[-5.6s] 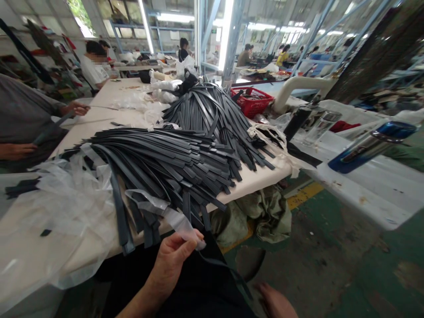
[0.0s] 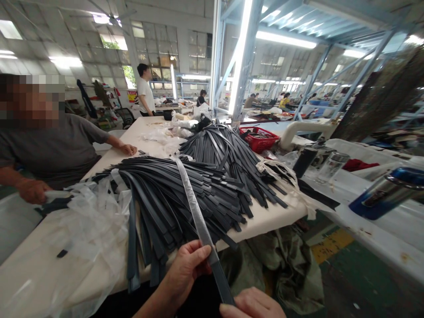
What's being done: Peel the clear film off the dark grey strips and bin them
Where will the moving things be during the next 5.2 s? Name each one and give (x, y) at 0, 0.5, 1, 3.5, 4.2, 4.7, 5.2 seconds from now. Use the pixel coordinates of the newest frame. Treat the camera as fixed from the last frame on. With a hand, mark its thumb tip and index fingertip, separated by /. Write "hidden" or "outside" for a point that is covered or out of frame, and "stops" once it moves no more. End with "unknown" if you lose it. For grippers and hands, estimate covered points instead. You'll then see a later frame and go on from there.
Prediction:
dark grey strip: (212, 254) (207, 250) (190, 264) hidden hidden hidden hidden
clear film sleeve: (193, 203) (198, 220) (190, 273) hidden hidden hidden hidden
clear film sleeve: hidden hidden hidden hidden (71, 231) (211, 260) (194, 310)
left hand: (211, 246)/(212, 251) (198, 218)/(206, 218) (197, 211)/(196, 208) outside (76, 224)/(79, 222) (177, 256)/(187, 253) (176, 295)/(186, 299)

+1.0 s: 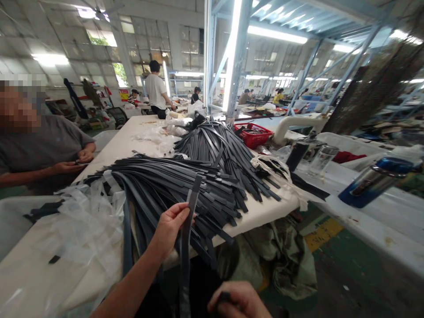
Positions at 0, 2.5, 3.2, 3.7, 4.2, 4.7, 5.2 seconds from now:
clear film sleeve: hidden hidden (60, 236) (205, 255) (189, 304) (177, 310) (169, 308)
left hand: (191, 208)/(191, 206) outside (65, 228)/(68, 226) (170, 253)/(180, 249) (171, 291)/(181, 294) (162, 292)/(168, 298) (156, 295)/(164, 298)

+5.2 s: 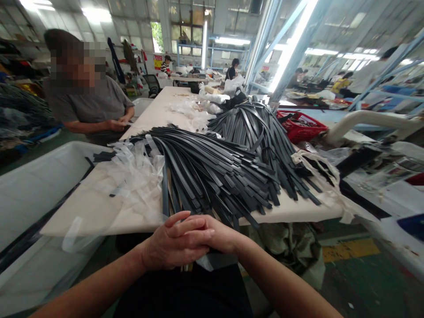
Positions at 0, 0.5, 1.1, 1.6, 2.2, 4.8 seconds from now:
clear film sleeve: (212, 261) (209, 257) (188, 201) (187, 205) (190, 197) (204, 216)
left hand: (199, 247)/(206, 252) (195, 247)/(212, 257) (206, 222)/(205, 216) (215, 227)/(214, 222) (221, 236)/(220, 235) (237, 228)/(232, 228)
right hand: (187, 238)/(181, 234) (184, 230)/(183, 226) (196, 195)/(196, 187) (197, 195)/(195, 186) (197, 187)/(196, 180) (256, 297)/(249, 280)

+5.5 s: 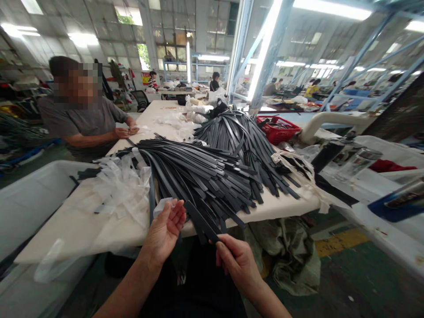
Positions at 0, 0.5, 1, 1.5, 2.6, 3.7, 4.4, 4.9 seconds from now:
clear film sleeve: (161, 208) (167, 212) (169, 236) (175, 251) (198, 245) (193, 255) stops
dark grey strip: (211, 233) (207, 234) (201, 248) (208, 259) (223, 257) (252, 270) (250, 273) (233, 268)
left hand: (172, 201)/(174, 204) (181, 210)/(181, 212) (191, 240)/(192, 242) (205, 258)/(206, 266) (212, 252)/(216, 259) (201, 255)/(203, 259) (203, 262)/(204, 267) (202, 261)/(203, 267)
right hand: (217, 241)/(210, 245) (213, 241)/(209, 249) (209, 253)/(206, 259) (214, 254)/(203, 244) (226, 254)/(218, 247) (280, 275)/(269, 277) unknown

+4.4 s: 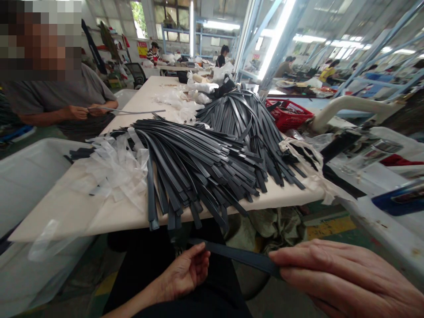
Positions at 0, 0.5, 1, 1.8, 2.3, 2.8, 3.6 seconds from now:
clear film sleeve: (191, 241) (192, 241) (195, 242) (196, 241) (229, 266) (188, 241) (196, 291)
dark grey strip: (248, 258) (234, 256) (224, 256) (208, 248) (226, 265) (160, 241) (196, 291)
left hand: (202, 245)/(203, 250) (201, 244)/(202, 251) (204, 247)/(205, 254) (209, 252)/(210, 254) (169, 243)/(170, 239) (7, 236)/(32, 216) (203, 211)/(211, 200)

